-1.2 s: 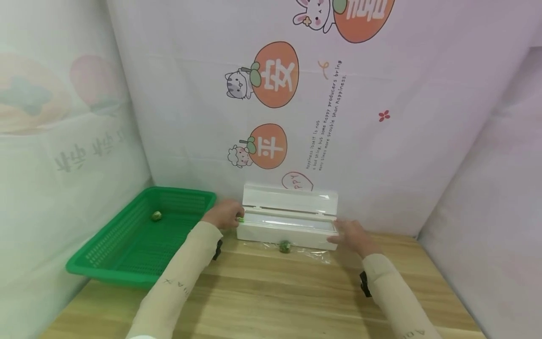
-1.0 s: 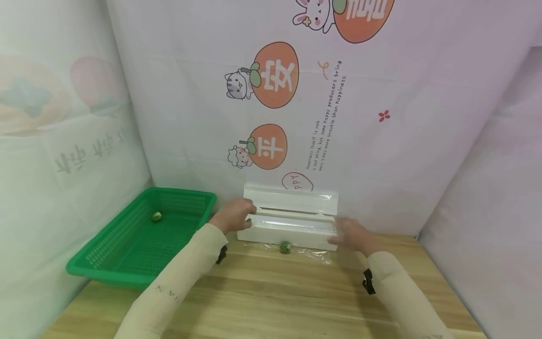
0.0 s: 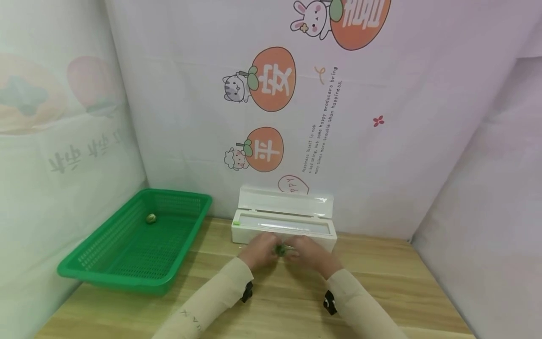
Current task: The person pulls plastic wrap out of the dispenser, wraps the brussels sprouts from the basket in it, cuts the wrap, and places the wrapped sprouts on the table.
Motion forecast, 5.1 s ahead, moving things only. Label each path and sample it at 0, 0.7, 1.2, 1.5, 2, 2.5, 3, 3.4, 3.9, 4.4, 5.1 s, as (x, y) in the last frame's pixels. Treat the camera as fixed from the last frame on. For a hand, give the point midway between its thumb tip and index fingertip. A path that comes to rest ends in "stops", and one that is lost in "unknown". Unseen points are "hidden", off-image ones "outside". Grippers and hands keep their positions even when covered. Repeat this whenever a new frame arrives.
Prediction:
brussels sprout: (280, 250) (282, 251) (283, 255) (281, 254) (281, 261) (280, 278) (280, 279) (280, 278) (281, 277) (282, 278) (284, 281)
clear plastic wrap sheet: (285, 250) (284, 251) (283, 253) (282, 252) (281, 260) (280, 273) (281, 272) (280, 273) (281, 273) (282, 278) (283, 281)
left hand: (284, 252) (284, 249) (285, 258) (288, 257) (286, 265) (282, 283) (279, 280) (283, 279) (284, 281) (287, 282) (289, 282)
right hand: (288, 252) (286, 253) (285, 256) (285, 256) (287, 265) (286, 282) (293, 282) (286, 284) stops

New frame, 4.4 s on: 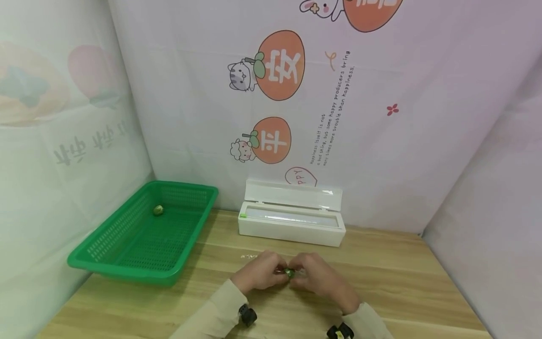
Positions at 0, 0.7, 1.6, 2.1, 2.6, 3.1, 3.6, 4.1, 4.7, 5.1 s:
brussels sprout: (290, 273) (291, 276) (292, 269) (294, 268) (277, 249) (276, 242) (274, 242) (272, 241) (271, 239) (273, 237)
clear plastic wrap sheet: (290, 272) (291, 275) (293, 269) (300, 270) (291, 252) (290, 246) (287, 245) (286, 243) (287, 239) (287, 237)
left hand: (294, 277) (297, 277) (297, 272) (304, 270) (286, 253) (284, 244) (282, 245) (280, 245) (279, 242) (281, 239)
right hand: (293, 278) (294, 279) (298, 273) (299, 270) (315, 252) (314, 247) (314, 251) (315, 248) (320, 239) (322, 237)

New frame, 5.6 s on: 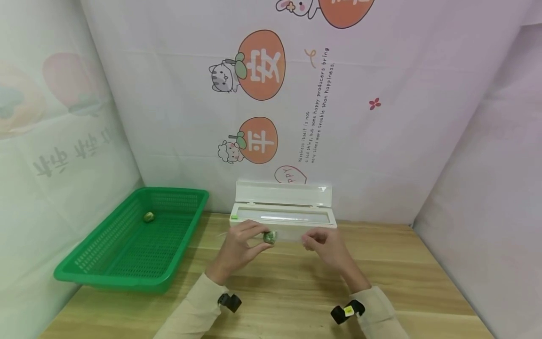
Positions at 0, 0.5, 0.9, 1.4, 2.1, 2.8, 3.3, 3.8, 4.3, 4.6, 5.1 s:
brussels sprout: (269, 237) (286, 249) (299, 264) (285, 251) (285, 248) (278, 261) (286, 247) (284, 245) (281, 247) (279, 247) (275, 241)
clear plastic wrap sheet: (277, 237) (289, 248) (300, 263) (286, 251) (277, 249) (276, 263) (283, 247) stops
left hand: (277, 239) (293, 251) (305, 265) (292, 252) (286, 252) (282, 269) (283, 251) (285, 250) (284, 250) (285, 251) (281, 246)
right hand: (308, 239) (294, 249) (282, 260) (294, 237) (290, 247) (285, 258) (294, 243) (293, 242) (289, 244) (288, 244) (298, 233)

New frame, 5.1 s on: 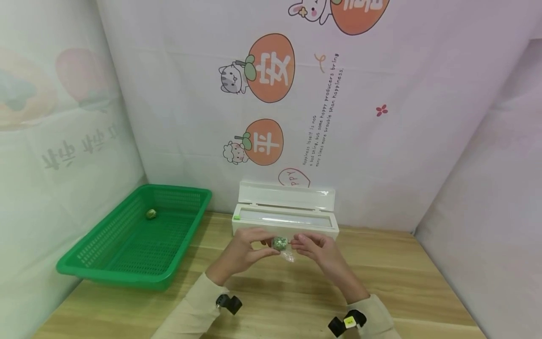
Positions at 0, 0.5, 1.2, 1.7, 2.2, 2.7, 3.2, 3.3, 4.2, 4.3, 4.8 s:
brussels sprout: (279, 243) (278, 241) (272, 243) (276, 250) (280, 258) (276, 257) (284, 255) (286, 255) (292, 251) (291, 250) (285, 249)
clear plastic wrap sheet: (284, 248) (285, 248) (283, 245) (281, 251) (281, 258) (278, 259) (283, 256) (283, 255) (292, 251) (291, 250) (286, 249)
left hand: (285, 248) (283, 245) (277, 246) (280, 252) (288, 262) (289, 263) (293, 259) (293, 259) (294, 249) (294, 250) (287, 249)
right hand: (301, 236) (297, 245) (305, 246) (300, 251) (287, 259) (289, 258) (290, 255) (291, 255) (296, 249) stops

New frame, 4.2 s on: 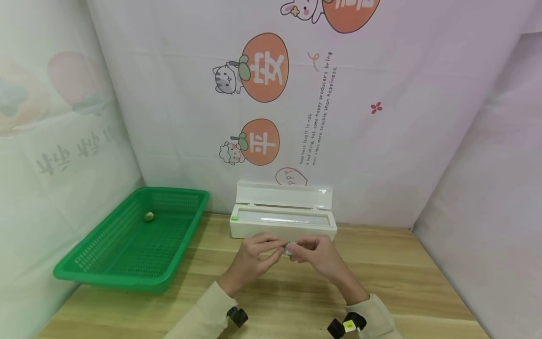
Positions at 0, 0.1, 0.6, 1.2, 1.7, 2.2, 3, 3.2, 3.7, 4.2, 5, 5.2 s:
brussels sprout: (290, 250) (289, 249) (283, 248) (287, 253) (288, 257) (287, 258) (315, 269) (333, 270) (360, 274) (364, 285) stops
clear plastic wrap sheet: (290, 250) (289, 249) (283, 248) (287, 253) (288, 257) (287, 258) (315, 269) (333, 270) (360, 274) (364, 285) stops
left hand: (291, 247) (291, 248) (284, 248) (288, 254) (290, 259) (290, 260) (320, 268) (339, 269) (364, 273) (370, 286) (349, 271) (328, 259)
right hand: (294, 247) (294, 247) (293, 252) (293, 257) (295, 262) (295, 263) (322, 271) (340, 270) (366, 275) (372, 290) (369, 288) (368, 278)

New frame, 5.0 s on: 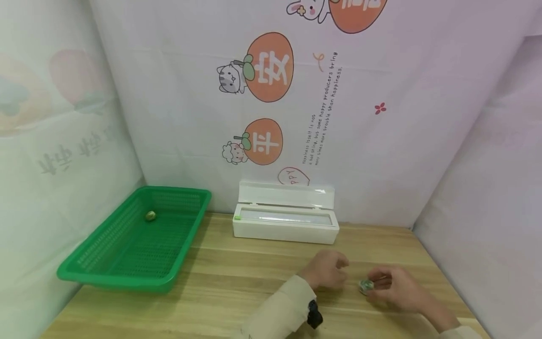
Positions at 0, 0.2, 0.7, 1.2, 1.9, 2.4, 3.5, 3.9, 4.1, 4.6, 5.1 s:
plastic wrap roll film: (285, 218) (285, 218) (285, 218) (285, 218) (287, 221) (286, 221) (286, 217) (286, 214) (286, 212) (288, 207) (288, 203)
left hand: (352, 271) (331, 258) (289, 224) (259, 218) (256, 225) (257, 225) (255, 218) (254, 212) (253, 209) (253, 201) (252, 191)
right hand: (372, 287) (370, 278) (350, 243) (336, 226) (328, 226) (325, 230) (326, 221) (328, 216) (330, 212) (335, 202) (337, 194)

